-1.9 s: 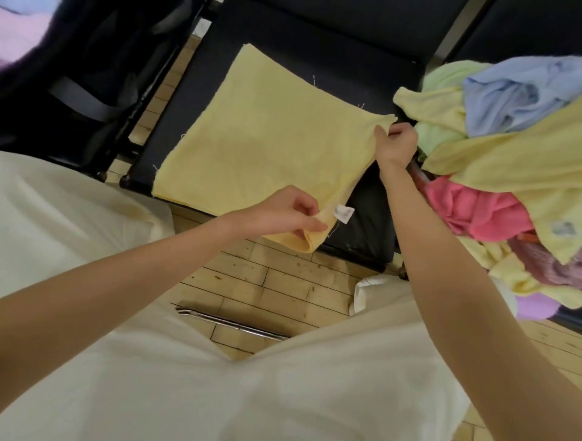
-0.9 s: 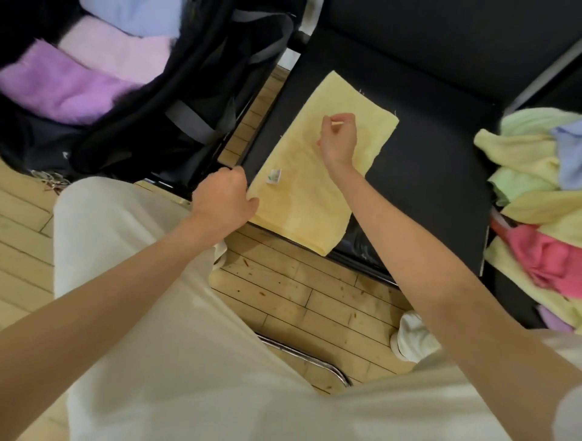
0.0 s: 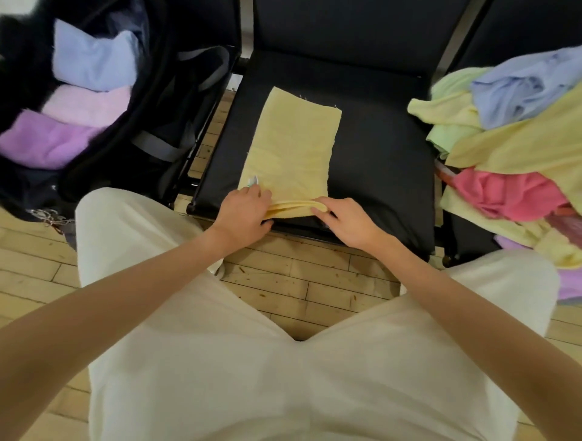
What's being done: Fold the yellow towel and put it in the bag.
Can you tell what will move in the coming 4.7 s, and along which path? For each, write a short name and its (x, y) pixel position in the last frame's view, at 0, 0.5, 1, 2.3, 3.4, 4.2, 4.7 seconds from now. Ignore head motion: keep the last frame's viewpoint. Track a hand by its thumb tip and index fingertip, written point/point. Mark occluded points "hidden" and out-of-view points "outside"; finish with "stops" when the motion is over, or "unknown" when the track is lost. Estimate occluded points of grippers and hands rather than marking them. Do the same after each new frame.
yellow towel: (291, 155) (321, 164) (319, 161) (323, 147) (215, 119) outside outside
left hand: (275, 217)/(266, 199) (288, 161)/(286, 154) (282, 163)/(278, 160) (290, 127)/(282, 118) (204, 101)/(190, 92) (1, 97)/outside (5, 128)/outside
right hand: (313, 207)/(309, 211) (356, 170)/(353, 180) (353, 176)/(356, 183) (361, 142)/(365, 142) (258, 137)/(279, 147) (62, 124)/(84, 99) (75, 144)/(98, 110)

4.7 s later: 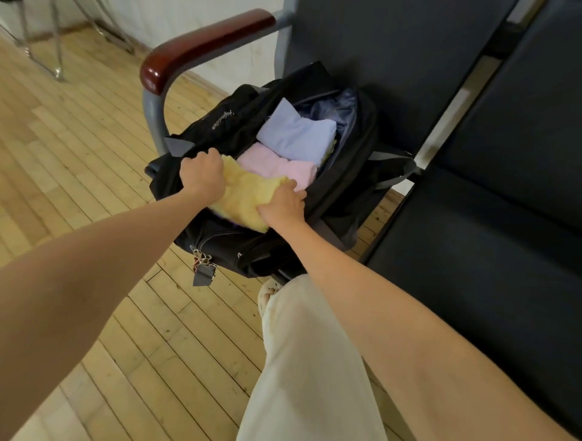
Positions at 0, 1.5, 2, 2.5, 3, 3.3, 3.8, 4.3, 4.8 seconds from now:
yellow towel: (246, 195) hidden hidden (229, 179) stops
left hand: (213, 174)/(213, 168) outside outside (572, 295)/(577, 301) (430, 254)/(435, 263) (418, 250)/(413, 250) (400, 283)/(390, 279) (568, 385)/(570, 345) outside
right hand: (260, 208)/(289, 184) outside outside outside (576, 396)/(565, 375) outside (566, 401)/(564, 404) outside outside

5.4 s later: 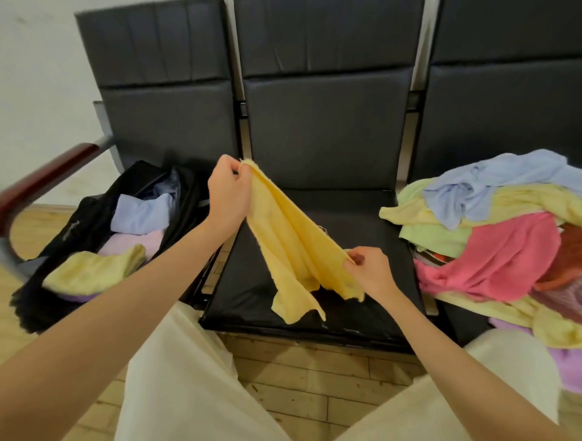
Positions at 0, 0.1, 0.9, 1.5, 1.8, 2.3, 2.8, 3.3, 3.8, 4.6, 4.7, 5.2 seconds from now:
yellow towel: (296, 250) (288, 255) (269, 281) (277, 282) (285, 283) (285, 221) (282, 240) (311, 162) (312, 217) (301, 268) (301, 266) (295, 261)
left hand: (239, 164)/(243, 173) (222, 175)/(227, 182) (202, 230)/(204, 232) (195, 270)/(193, 273) (211, 272)/(210, 271) (188, 134)/(190, 133) (178, 147)/(169, 140) (226, 98)/(229, 101) (244, 223)/(244, 222) (255, 310)/(256, 303) (299, 322)/(304, 304) (347, 305)/(340, 311)
right hand: (346, 261)/(341, 260) (354, 266)/(350, 272) (303, 300)/(297, 290) (337, 275)/(335, 277) (348, 275)/(346, 271) (384, 200)/(380, 201) (385, 179)/(377, 189) (409, 108)/(403, 109) (377, 222)/(373, 221) (359, 325)/(351, 320) (358, 322)/(354, 312) (380, 259)/(377, 263)

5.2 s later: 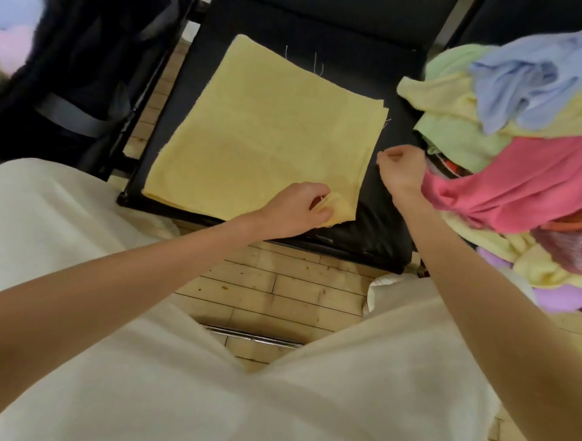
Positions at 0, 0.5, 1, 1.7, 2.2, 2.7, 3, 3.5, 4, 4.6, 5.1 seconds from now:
yellow towel: (271, 136) (276, 151) (267, 159) (231, 160) (253, 155) (267, 152) (281, 189) (282, 171) (281, 171) (283, 153) (286, 130)
left hand: (330, 211)/(320, 217) (329, 235)/(330, 234) (280, 224)/(279, 219) (160, 176)/(165, 172) (206, 206)/(216, 198) (235, 228)/(224, 199) (248, 213)/(243, 210) (254, 158)/(244, 145) (256, 210)/(260, 180) (248, 167)/(247, 166) (250, 96)/(239, 85)
right hand: (383, 155)/(378, 159) (388, 138)/(398, 128) (348, 103)/(363, 98) (260, 92)/(265, 88) (269, 248)/(266, 227) (279, 214)/(282, 211) (320, 199)/(324, 203) (323, 179)/(327, 185) (300, 219)/(303, 187) (323, 177)/(324, 178) (331, 116)/(347, 110)

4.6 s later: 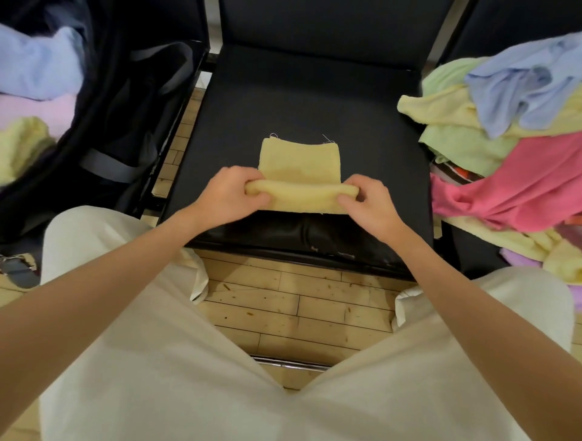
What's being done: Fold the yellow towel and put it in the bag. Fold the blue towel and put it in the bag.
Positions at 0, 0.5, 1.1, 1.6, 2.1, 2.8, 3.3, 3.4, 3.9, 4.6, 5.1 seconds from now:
yellow towel: (300, 179) (300, 161) (297, 180) (187, 143) outside (27, 108) (22, 106) stops
light blue towel: (523, 82) (523, 82) (523, 82) (523, 82) (523, 82) (523, 82) (523, 82) (523, 82) (523, 82) (561, 71) (542, 71)
left hand: (267, 195)/(266, 193) (262, 131)/(251, 122) (270, 186)/(259, 175) (139, 142)/(127, 129) outside outside (113, 97)/(100, 73) (174, 102)/(164, 73) (421, 122)/(439, 87) (554, 96)/(544, 87) (504, 75)/(511, 80)
right hand: (338, 197)/(339, 197) (338, 140)/(352, 132) (316, 188)/(330, 178) (228, 157)/(207, 132) (42, 67)/(10, 28) (59, 113)/(54, 103) (202, 80)/(204, 66) (272, 88)/(270, 68) (580, 153)/outside outside outside

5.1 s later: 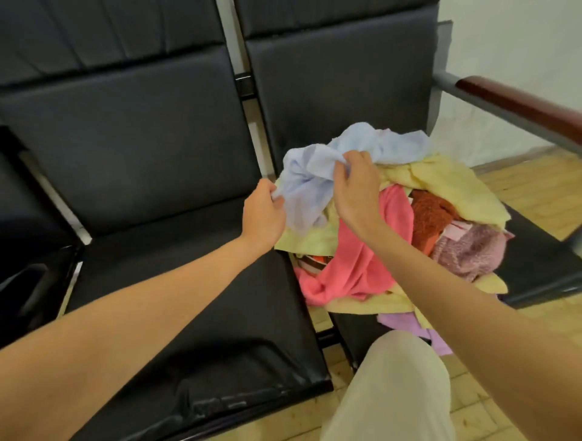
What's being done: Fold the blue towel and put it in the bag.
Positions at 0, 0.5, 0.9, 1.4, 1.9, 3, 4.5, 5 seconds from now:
light blue towel: (327, 166) (227, 309) (190, 337) (204, 325) (190, 335) (169, 317) (171, 323) (150, 340)
left hand: (275, 197)/(278, 200) (85, 355)/(91, 353) (60, 428)/(63, 401) (166, 378)/(161, 380) (88, 334)/(93, 342) (20, 271)/(42, 260) outside/(13, 346) outside
right hand: (343, 161)/(340, 170) (232, 263)/(224, 270) (126, 343)/(151, 304) (167, 296)/(166, 310) (238, 294)/(230, 298) (252, 311)/(256, 338) (192, 283)/(194, 274) (114, 359)/(130, 346)

